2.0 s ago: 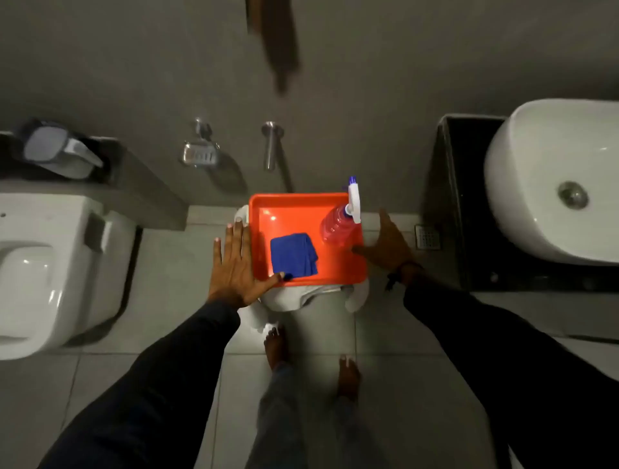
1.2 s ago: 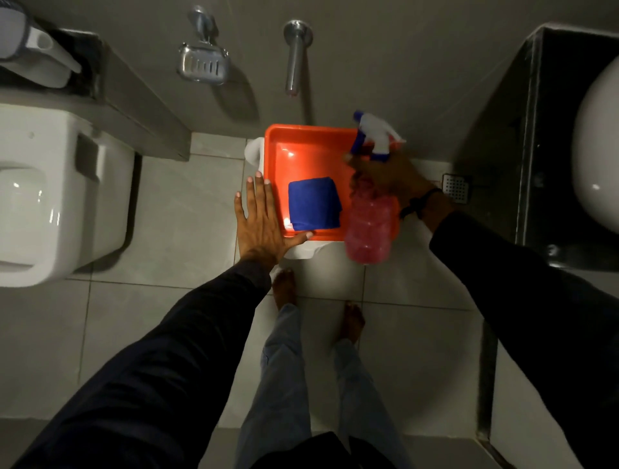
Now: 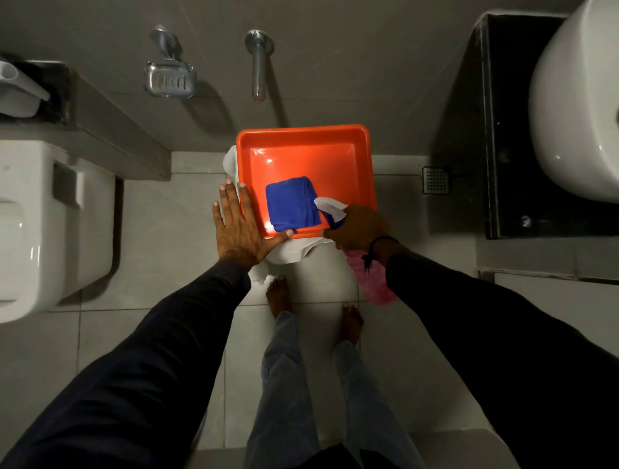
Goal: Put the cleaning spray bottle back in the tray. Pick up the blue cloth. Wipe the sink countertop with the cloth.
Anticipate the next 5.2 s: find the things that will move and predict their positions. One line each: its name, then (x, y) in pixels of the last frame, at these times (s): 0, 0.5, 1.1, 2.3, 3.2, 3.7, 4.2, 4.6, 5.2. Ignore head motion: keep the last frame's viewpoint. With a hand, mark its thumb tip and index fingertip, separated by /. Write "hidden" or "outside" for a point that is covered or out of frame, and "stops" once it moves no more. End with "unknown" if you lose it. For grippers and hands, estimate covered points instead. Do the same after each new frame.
pink spray bottle with white nozzle: (361, 257) (377, 258) (357, 153) (351, 157) stops
folded blue cloth: (292, 203) (292, 203) (292, 203) (296, 205) (540, 249) (528, 226) (530, 222) (526, 212) (508, 71)
left hand: (291, 231)/(240, 189) (291, 232)/(240, 189) (288, 231)/(240, 190) (285, 210)/(284, 206) (530, 256)/(522, 247) (515, 226)/(493, 209) (512, 258)/(534, 216) (513, 241)/(525, 198) (500, 104)/(510, 59)
right hand: (323, 231)/(335, 230) (341, 236)/(349, 220) (354, 131)/(358, 142) (303, 209)/(311, 210) (555, 259)/(561, 250) (571, 236)/(573, 231) outside outside outside

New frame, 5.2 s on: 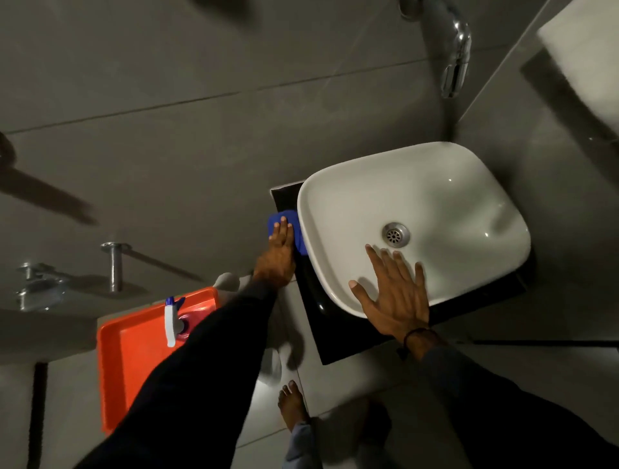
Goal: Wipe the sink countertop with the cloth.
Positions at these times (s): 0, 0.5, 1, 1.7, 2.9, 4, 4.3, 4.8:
folded blue cloth: (287, 230) (286, 230) (283, 217) (291, 253) (338, 348) (466, 318) (476, 313) (465, 315)
left hand: (289, 255)/(285, 223) (292, 263)/(287, 231) (286, 244)/(284, 215) (298, 284)/(295, 250) (314, 320)/(309, 282) (349, 297)/(329, 263) (348, 294)/(328, 261) (340, 297)/(325, 262)
right hand: (356, 282)/(373, 245) (356, 282)/(371, 246) (354, 283)/(369, 247) (354, 284)/(370, 246) (322, 381)/(329, 341) (428, 345)/(444, 307) (465, 337)/(475, 299) (445, 344)/(450, 305)

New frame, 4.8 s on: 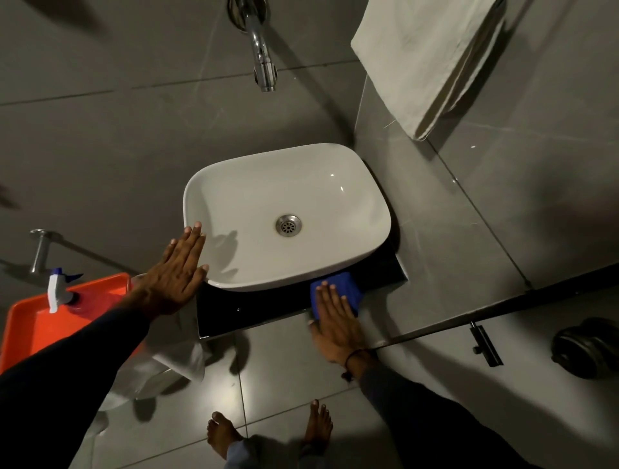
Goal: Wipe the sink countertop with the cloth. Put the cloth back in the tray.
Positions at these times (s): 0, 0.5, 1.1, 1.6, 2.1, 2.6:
folded blue cloth: (336, 295) (267, 311) (265, 315) (180, 358) (39, 382) (42, 354)
left hand: (200, 267)/(194, 237) (200, 266)/(192, 238) (253, 327)/(247, 320) (164, 366)/(157, 365) (12, 388)/(25, 381) (24, 371)/(35, 360)
right hand: (313, 321)/(323, 286) (250, 347)/(248, 310) (274, 311)/(284, 299) (189, 349)/(198, 340) (43, 370)/(53, 366) (66, 352)/(61, 354)

